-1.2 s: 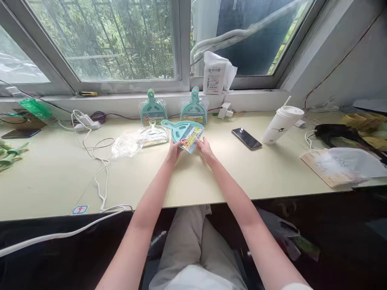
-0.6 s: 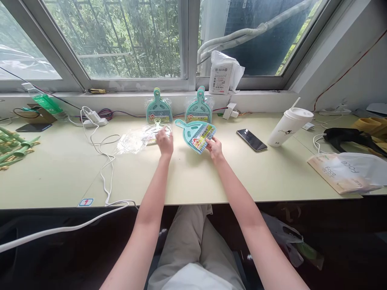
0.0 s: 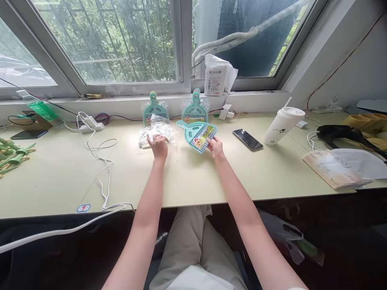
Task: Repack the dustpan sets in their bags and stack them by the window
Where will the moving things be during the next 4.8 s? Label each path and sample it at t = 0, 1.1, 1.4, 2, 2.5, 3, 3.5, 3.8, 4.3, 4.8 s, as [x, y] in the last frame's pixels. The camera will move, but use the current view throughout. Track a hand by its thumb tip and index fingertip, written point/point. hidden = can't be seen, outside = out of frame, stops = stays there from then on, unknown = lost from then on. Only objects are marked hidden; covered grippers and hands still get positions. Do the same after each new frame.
teal dustpan and brush set: [200, 135] [190, 138] [192, 134] [196, 131] [199, 130] [200, 130] [201, 130] [197, 131] [182, 134] [189, 138]
clear plastic bag: [154, 135] [182, 127] [183, 123] [190, 124] [192, 124] [195, 126] [199, 129] [197, 134] [182, 135] [189, 140]
left hand: [162, 143]/[170, 143] [185, 142]/[187, 142] [173, 132]/[166, 127] [191, 141]/[184, 132] [191, 136]/[188, 133] [194, 139]/[196, 135] [200, 142]/[198, 137] [191, 137]/[192, 134] [174, 139]/[175, 136] [179, 144]/[181, 141]
right hand: [207, 139]/[209, 136] [196, 141]/[199, 139] [199, 139]/[200, 138] [201, 141]/[205, 139] [203, 138]/[206, 136] [204, 138]/[207, 135] [205, 138]/[208, 134] [203, 138]/[205, 133] [209, 143]/[206, 132] [206, 137]/[203, 135]

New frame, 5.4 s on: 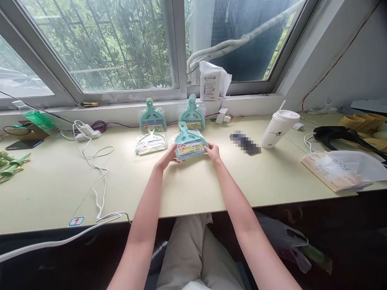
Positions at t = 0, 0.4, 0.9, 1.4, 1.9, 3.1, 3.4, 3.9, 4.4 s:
teal dustpan and brush set: [190, 145] [192, 132] [189, 119] stops
clear plastic bag: [190, 147] [192, 133] [189, 120] stops
green dustpan: [151, 143] [151, 143] [151, 143] [151, 143] [152, 154] [183, 145] [191, 146] [196, 148] [196, 143]
small green brush: [151, 144] [151, 144] [151, 144] [151, 144] [153, 152] [184, 144] [192, 145] [197, 147] [197, 142]
clear plastic bag: [150, 145] [150, 145] [150, 145] [150, 145] [152, 155] [183, 146] [186, 147] [160, 154] [134, 161]
colorful label card: [151, 148] [151, 148] [151, 148] [151, 148] [148, 160] [190, 152] [197, 152] [201, 151] [201, 149]
left hand: [181, 148]/[182, 145] [184, 142]/[182, 138] [182, 128]/[174, 119] [181, 138]/[178, 124] [168, 163]/[165, 155] [175, 147]/[173, 145] [181, 149]/[184, 150] [152, 145]/[158, 146] [175, 145]/[175, 141]
right hand: [203, 147]/[204, 141] [207, 139]/[208, 135] [200, 127]/[203, 114] [199, 129]/[202, 118] [194, 149]/[192, 145] [196, 148]/[199, 149] [199, 150]/[205, 148] [203, 149]/[206, 146] [202, 146]/[205, 145]

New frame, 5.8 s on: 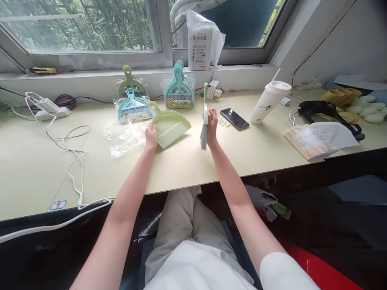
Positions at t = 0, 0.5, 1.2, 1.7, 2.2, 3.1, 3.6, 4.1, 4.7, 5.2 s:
green dustpan: [170, 127] [173, 136] [191, 137] [193, 137] [192, 136] [192, 137] [180, 133] [169, 127] stops
small green brush: [205, 125] [202, 135] [194, 139] [194, 138] [194, 138] [193, 139] [182, 136] [171, 130] [170, 130] [170, 126]
colorful label card: [223, 122] [223, 122] [223, 122] [223, 122] [223, 122] [223, 122] [223, 122] [195, 124] [195, 128] [173, 131]
left hand: [156, 124]/[159, 124] [156, 127]/[157, 134] [179, 139]/[178, 143] [172, 138]/[176, 133] [170, 137]/[176, 136] [170, 136]/[176, 138] [179, 132]/[178, 125] [164, 128]/[161, 125] [163, 128]/[160, 124] [166, 125]/[163, 122]
right hand: [204, 111]/[197, 117] [201, 127]/[207, 128] [187, 135]/[188, 135] [184, 136]/[184, 135] [185, 136]/[184, 134] [184, 137]/[183, 138] [187, 119]/[184, 122] [196, 126]/[195, 126] [196, 126]/[196, 124] [170, 135]/[171, 124]

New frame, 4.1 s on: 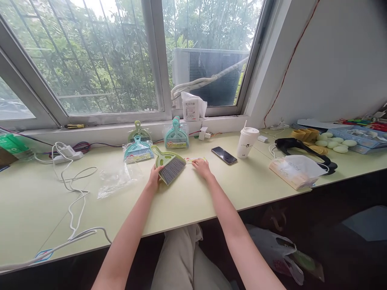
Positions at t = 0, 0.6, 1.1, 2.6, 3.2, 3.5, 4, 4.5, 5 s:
green dustpan: [169, 165] [168, 166] [169, 164] [180, 160] [177, 160] [174, 171] [168, 174] [174, 159] [176, 157]
small green brush: [171, 168] [170, 167] [169, 164] [180, 161] [179, 160] [176, 171] [169, 174] [175, 160] [176, 158]
clear plastic bag: [117, 179] [117, 179] [117, 179] [114, 190] [137, 180] [133, 182] [148, 170] [159, 148] [168, 151]
colorful label card: [191, 162] [191, 165] [172, 169] [182, 164] [182, 163] [179, 171] [172, 175] [176, 163] [179, 162]
left hand: [165, 166]/[162, 164] [163, 166]/[162, 163] [166, 164]/[164, 162] [130, 177]/[125, 172] [150, 173]/[148, 164] [143, 171]/[144, 170] [153, 167]/[153, 165] [145, 158]/[142, 157] [169, 165]/[173, 161]
right hand: [193, 163]/[191, 163] [193, 164]/[193, 162] [169, 172]/[170, 163] [185, 164]/[187, 161] [184, 163]/[185, 159] [183, 170]/[181, 165] [174, 174]/[175, 167] [179, 164]/[180, 162] [179, 163]/[182, 162]

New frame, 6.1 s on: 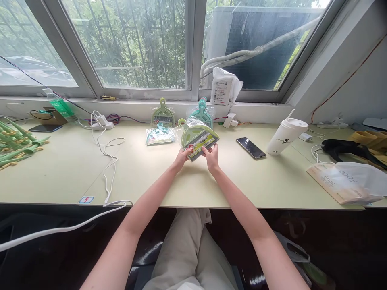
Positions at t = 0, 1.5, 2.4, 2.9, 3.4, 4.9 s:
green dustpan: [198, 139] [186, 140] [189, 147] [186, 149] [188, 149] [195, 140]
small green brush: [198, 140] [186, 141] [189, 147] [186, 149] [188, 150] [195, 141]
clear plastic bag: [195, 135] [186, 142] [189, 149] [186, 150] [188, 152] [195, 142]
colorful label card: [201, 146] [188, 146] [190, 150] [187, 152] [188, 155] [194, 145]
right hand: [202, 146]/[209, 142] [206, 152]/[199, 144] [203, 149]/[202, 145] [201, 149]/[198, 151] [201, 150]/[198, 152] [205, 149]/[205, 145]

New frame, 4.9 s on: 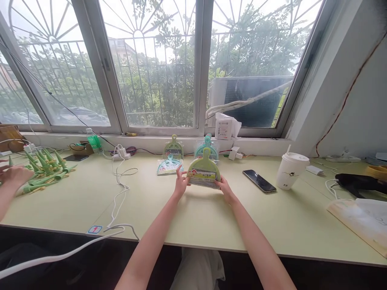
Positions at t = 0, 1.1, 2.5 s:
green dustpan: [204, 171] [202, 171] [206, 152]
small green brush: [204, 172] [202, 172] [206, 152]
clear plastic bag: [204, 172] [202, 172] [206, 153]
colorful label card: [203, 176] [201, 177] [206, 158]
left hand: [192, 176]/[187, 168] [194, 182]/[191, 175] [198, 158]/[194, 153]
right hand: [213, 180]/[213, 176] [213, 182]/[212, 174] [214, 159]/[221, 153]

